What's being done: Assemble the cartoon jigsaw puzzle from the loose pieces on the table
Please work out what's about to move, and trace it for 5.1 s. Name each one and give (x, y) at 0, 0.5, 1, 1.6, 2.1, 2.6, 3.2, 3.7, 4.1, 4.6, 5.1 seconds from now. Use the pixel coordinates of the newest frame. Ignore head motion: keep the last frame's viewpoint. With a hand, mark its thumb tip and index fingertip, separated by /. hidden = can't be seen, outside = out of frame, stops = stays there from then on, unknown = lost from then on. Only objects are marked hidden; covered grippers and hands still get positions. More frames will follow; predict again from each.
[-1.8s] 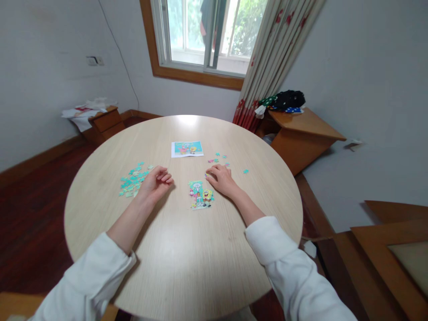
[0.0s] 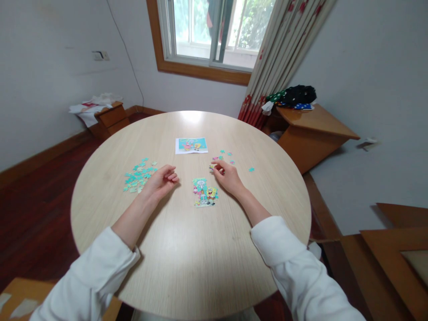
yellowish puzzle piece: (212, 167) (213, 166) (212, 167) (211, 168) (208, 171) (198, 180) stops
left hand: (176, 168)/(162, 173) (177, 168)/(163, 173) (177, 169)/(164, 173) (177, 169)/(164, 174) (182, 170)/(171, 173) (198, 182)/(194, 183) (199, 186)/(194, 184) (201, 190)/(197, 185) (198, 189)/(196, 183) (197, 182)/(192, 179) (197, 185)/(194, 183)
right hand: (214, 170)/(209, 165) (215, 168)/(210, 165) (211, 169)/(212, 168) (209, 169)/(215, 169) (208, 171)/(208, 170) (199, 182)/(198, 180) (200, 181)/(197, 176) (198, 183)/(197, 180) (197, 184)/(198, 181) (195, 187)/(198, 186) (196, 186)/(199, 186)

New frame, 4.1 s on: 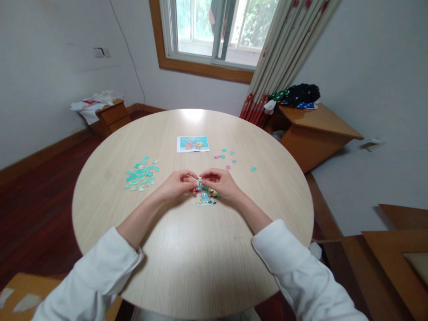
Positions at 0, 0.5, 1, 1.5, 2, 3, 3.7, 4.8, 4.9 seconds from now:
yellowish puzzle piece: (199, 178) (197, 179) (197, 180) (195, 200) stops
left hand: (200, 187)/(198, 181) (199, 180)/(193, 178) (199, 183)/(196, 182) (198, 202)/(194, 199) (198, 205)/(194, 203) (197, 203)/(193, 201) (199, 200)/(191, 198) (184, 166)/(178, 174) (183, 166)/(177, 173)
right hand: (199, 183)/(199, 179) (197, 186)/(200, 185) (198, 185)/(201, 185) (203, 187)/(200, 184) (203, 191)/(198, 185) (201, 192)/(197, 187) (202, 191)/(197, 187) (223, 172)/(219, 172) (228, 171)/(224, 171)

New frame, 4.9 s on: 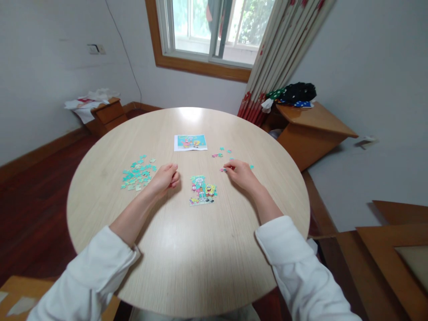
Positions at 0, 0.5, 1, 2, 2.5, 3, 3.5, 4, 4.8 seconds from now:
pink puzzle piece: (222, 169) (222, 170) (222, 169) (222, 171) (220, 169) (213, 167) (204, 172) (202, 174) (199, 180)
left hand: (180, 165)/(175, 172) (178, 166)/(173, 173) (183, 169)/(178, 172) (185, 172)/(180, 173) (185, 172)/(180, 173) (186, 173)/(182, 173) (189, 176)/(186, 175) (190, 178)/(185, 178) (193, 183)/(188, 181)
right hand: (226, 169)/(222, 170) (224, 173)/(224, 170) (225, 172)/(224, 171) (224, 173)/(224, 172) (222, 172)/(217, 169) (212, 170)/(211, 168) (204, 177)/(202, 172) (201, 181)/(201, 174) (197, 184)/(200, 182)

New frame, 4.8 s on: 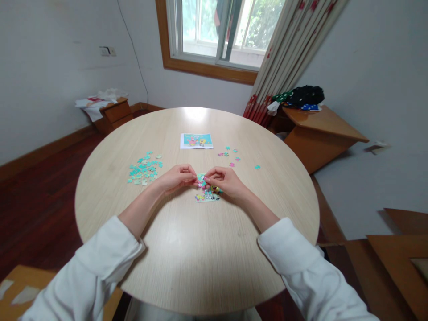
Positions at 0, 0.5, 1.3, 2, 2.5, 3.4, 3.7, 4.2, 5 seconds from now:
pink puzzle piece: (205, 177) (203, 180) (199, 182) (199, 183) (201, 184) (201, 185) (201, 185) (199, 185) (195, 183)
left hand: (199, 179)/(194, 177) (205, 186)/(200, 181) (200, 185)/(198, 184) (202, 187)/(199, 186) (200, 189)/(201, 188) (199, 190)/(201, 189) (199, 190)/(200, 189) (199, 189)/(199, 186) (197, 182)/(198, 183)

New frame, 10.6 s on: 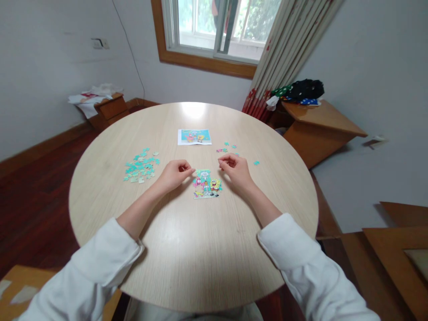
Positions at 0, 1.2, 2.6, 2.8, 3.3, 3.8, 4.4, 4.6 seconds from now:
left hand: (194, 171)/(190, 175) (186, 166)/(180, 167) stops
right hand: (218, 162)/(219, 163) (233, 161)/(228, 159) (217, 160)/(217, 162) (218, 160)/(217, 163) (219, 158)/(216, 159) (221, 158)/(217, 160) (225, 152)/(223, 150) (226, 151)/(225, 150)

